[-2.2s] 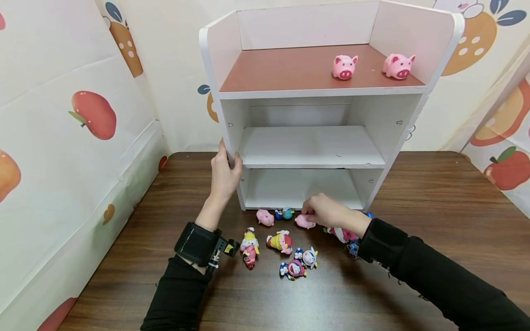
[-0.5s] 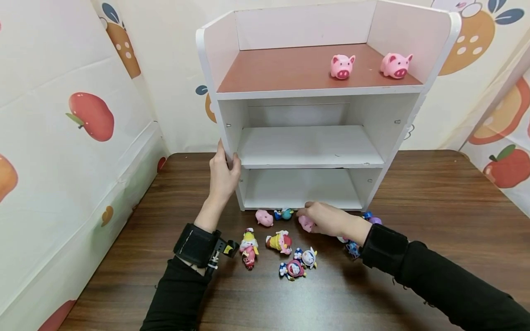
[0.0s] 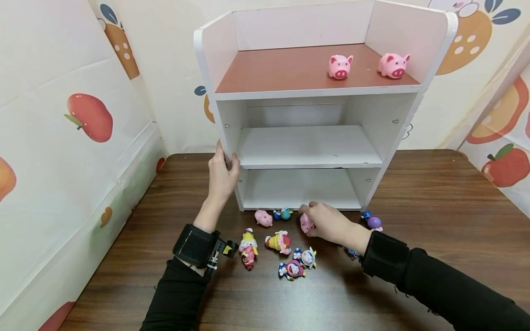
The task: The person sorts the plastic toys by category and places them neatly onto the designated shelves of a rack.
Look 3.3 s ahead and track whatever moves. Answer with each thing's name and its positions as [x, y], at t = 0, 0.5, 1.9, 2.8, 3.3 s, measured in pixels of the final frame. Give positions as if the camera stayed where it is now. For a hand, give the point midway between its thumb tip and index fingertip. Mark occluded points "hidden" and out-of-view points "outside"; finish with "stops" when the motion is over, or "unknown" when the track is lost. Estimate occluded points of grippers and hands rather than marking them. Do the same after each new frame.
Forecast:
pink toy pig: [307, 223] [306, 224] [303, 219] [296, 162] [295, 106]
right hand: [305, 226] [305, 228] [300, 222] [292, 165] [290, 107]

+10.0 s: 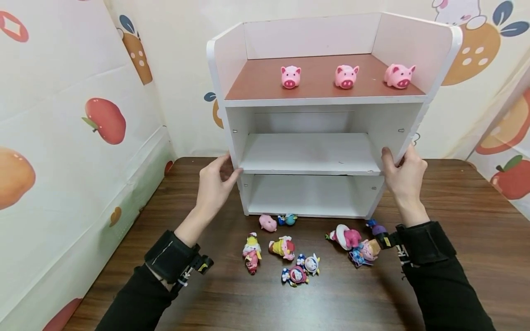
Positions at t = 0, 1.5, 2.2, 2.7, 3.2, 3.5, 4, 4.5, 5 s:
left hand: [238, 163] [266, 224] [263, 222] [264, 219] [267, 225] [266, 229] [265, 224] [264, 227] [269, 227]

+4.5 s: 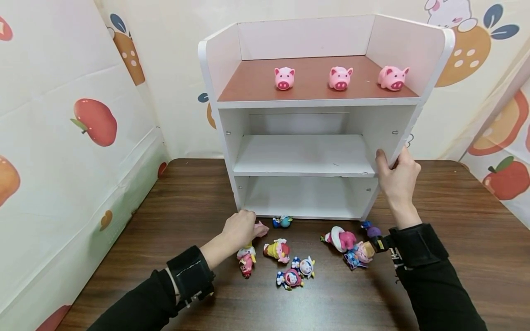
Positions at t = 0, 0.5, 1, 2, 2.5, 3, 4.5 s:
pink toy pig: [259, 229] [262, 229] [260, 228] [260, 220] [257, 209] [246, 180] [241, 82]
left hand: [259, 229] [263, 229] [263, 230] [264, 223] [261, 212] [251, 181] [234, 78]

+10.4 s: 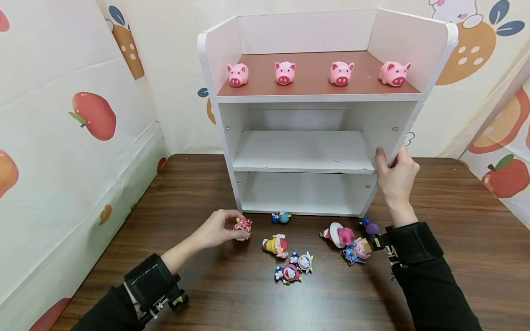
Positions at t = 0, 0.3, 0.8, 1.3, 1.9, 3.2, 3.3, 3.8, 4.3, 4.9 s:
pink bear figurine with red hat and yellow base: [243, 228] [241, 227] [245, 217] [248, 189] [253, 154] [251, 136] [252, 136] [252, 139] stops
left hand: [248, 232] [245, 228] [250, 217] [252, 188] [256, 151] [252, 131] [253, 130] [256, 133] [272, 157] [298, 221]

